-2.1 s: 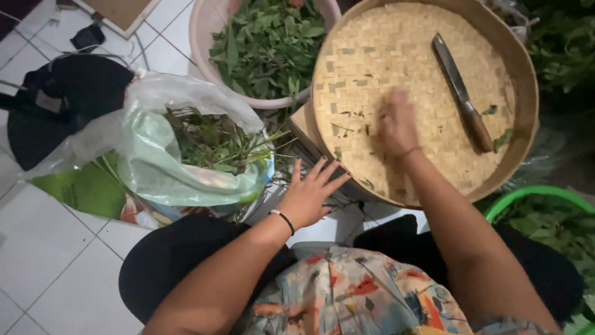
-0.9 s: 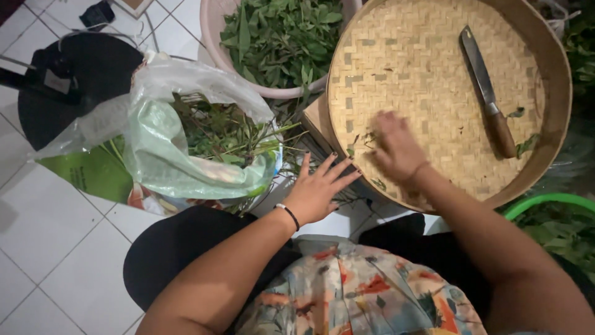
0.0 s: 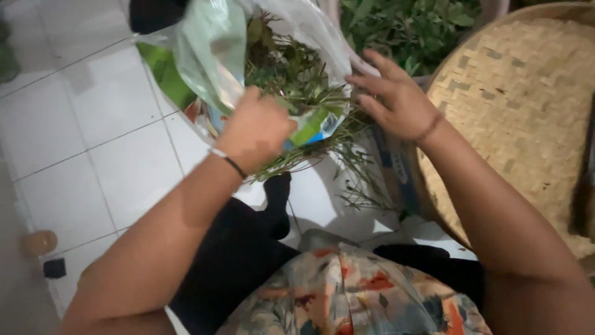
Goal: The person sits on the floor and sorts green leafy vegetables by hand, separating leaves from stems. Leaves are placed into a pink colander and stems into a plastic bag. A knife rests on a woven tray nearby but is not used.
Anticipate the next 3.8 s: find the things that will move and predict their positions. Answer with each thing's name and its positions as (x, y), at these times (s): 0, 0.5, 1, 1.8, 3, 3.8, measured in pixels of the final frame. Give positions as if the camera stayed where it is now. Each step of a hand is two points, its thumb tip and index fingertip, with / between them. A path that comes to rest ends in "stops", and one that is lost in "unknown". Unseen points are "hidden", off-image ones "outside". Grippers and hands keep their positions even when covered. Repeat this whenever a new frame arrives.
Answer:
printed plastic bag: (251, 79) (196, 92) (144, 137) (180, 151) (181, 143) (218, 150)
first bunch of green stems: (302, 156) (302, 156) (302, 156) (299, 131) (337, 107) (307, 108)
tiny leaf bits: (478, 172) (486, 149) stops
left hand: (279, 132)/(282, 135) (60, 95)/(89, 82) (67, 126)/(77, 115) (137, 149)/(47, 130) (148, 135)/(110, 98) (237, 133)/(209, 85)
right hand: (370, 97)/(361, 77) (262, 96)/(264, 77) (217, 156)/(220, 146) (316, 157)/(306, 129) (378, 93)/(378, 85) (299, 121)/(295, 108)

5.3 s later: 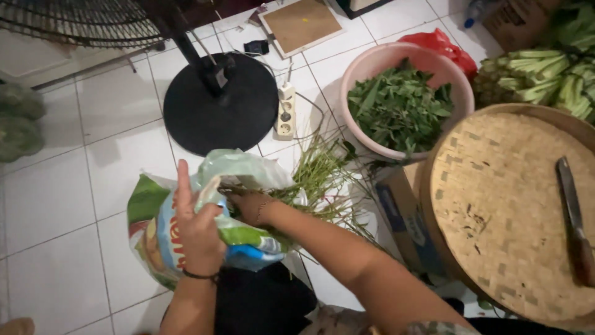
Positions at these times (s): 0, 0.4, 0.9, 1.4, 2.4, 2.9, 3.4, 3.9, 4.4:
printed plastic bag: (214, 219) (216, 210) (209, 177) (203, 164) (204, 210) (195, 219) (197, 230) (202, 240) (225, 228)
first bunch of green stems: (265, 197) (259, 199) (229, 171) (226, 162) (248, 191) (280, 204) hidden hidden hidden
second bunch of green stems: (321, 169) (321, 169) (321, 169) (308, 135) (326, 219) (412, 153) (371, 178) (276, 236) hidden
left hand: (216, 206)/(191, 163) (203, 199)/(202, 184) (164, 186)/(108, 142) (162, 184)/(118, 149) (190, 197)/(187, 181) (231, 184)/(217, 141) (252, 202)/(240, 156) (258, 228)/(250, 185) (264, 235)/(250, 177)
right hand: (234, 217)/(224, 192) (328, 229)/(330, 205) (330, 242)/(335, 217) (288, 196)/(269, 174) (344, 219)/(342, 198) (377, 166)/(387, 151) (306, 191)/(302, 182) (252, 238)/(246, 229) (234, 220)/(230, 212)

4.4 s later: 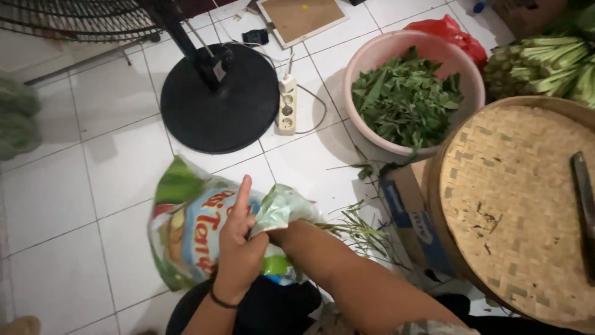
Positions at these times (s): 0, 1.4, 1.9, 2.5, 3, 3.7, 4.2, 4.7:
printed plastic bag: (223, 231) (223, 199) (219, 183) (214, 173) (214, 175) (210, 176) (218, 179) (210, 181)
second bunch of green stems: hidden (318, 174) (308, 139) (293, 121) (300, 125) (314, 110) (350, 115) (309, 95)
small bunch of stem scraps: (364, 233) (364, 233) (335, 171) (323, 166) (326, 175) (349, 179) (287, 142) hidden
left hand: (263, 237)/(247, 178) (204, 189)/(162, 141) (197, 186)/(159, 144) (197, 180)/(158, 136) (195, 186)/(159, 140) (215, 172)/(189, 128) (246, 170)/(223, 123) (229, 194)/(212, 147)
right hand: (240, 218)/(236, 210) (348, 266)/(376, 248) (329, 190)/(336, 171) (319, 192)/(319, 178) (300, 203)/(300, 178) (348, 186)/(349, 174) (268, 181)/(263, 168) (295, 189)/(282, 189)

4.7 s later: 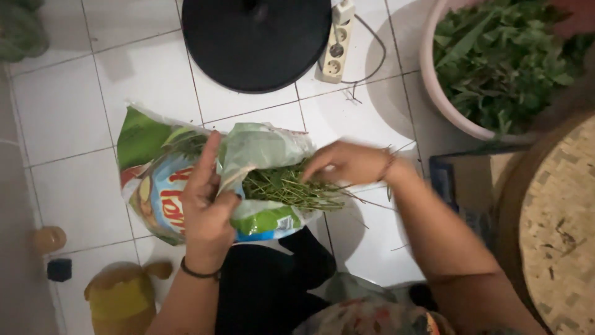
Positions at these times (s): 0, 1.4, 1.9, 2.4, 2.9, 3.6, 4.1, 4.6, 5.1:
printed plastic bag: (209, 181) (213, 182) (224, 217) (289, 244) (329, 222) (345, 235) (296, 206) (291, 207) (294, 140)
second bunch of green stems: (288, 186) (293, 184) (306, 205) hidden hidden hidden hidden hidden hidden
left hand: (232, 197)/(214, 135) (225, 207)/(205, 145) (247, 202)/(233, 148) (250, 243)/(225, 180) (233, 212)/(218, 172) (281, 252)/(289, 195) (331, 284)/(350, 232) (248, 205)/(227, 142) (193, 160)/(145, 73)
right hand: (324, 173)/(308, 172) (393, 209)/(385, 201) (395, 191)/(397, 189) (312, 229)/(299, 218) (480, 269)/(513, 254) (383, 249)/(383, 216) (301, 216)/(289, 198) (377, 217)/(362, 192) (420, 154)/(417, 155)

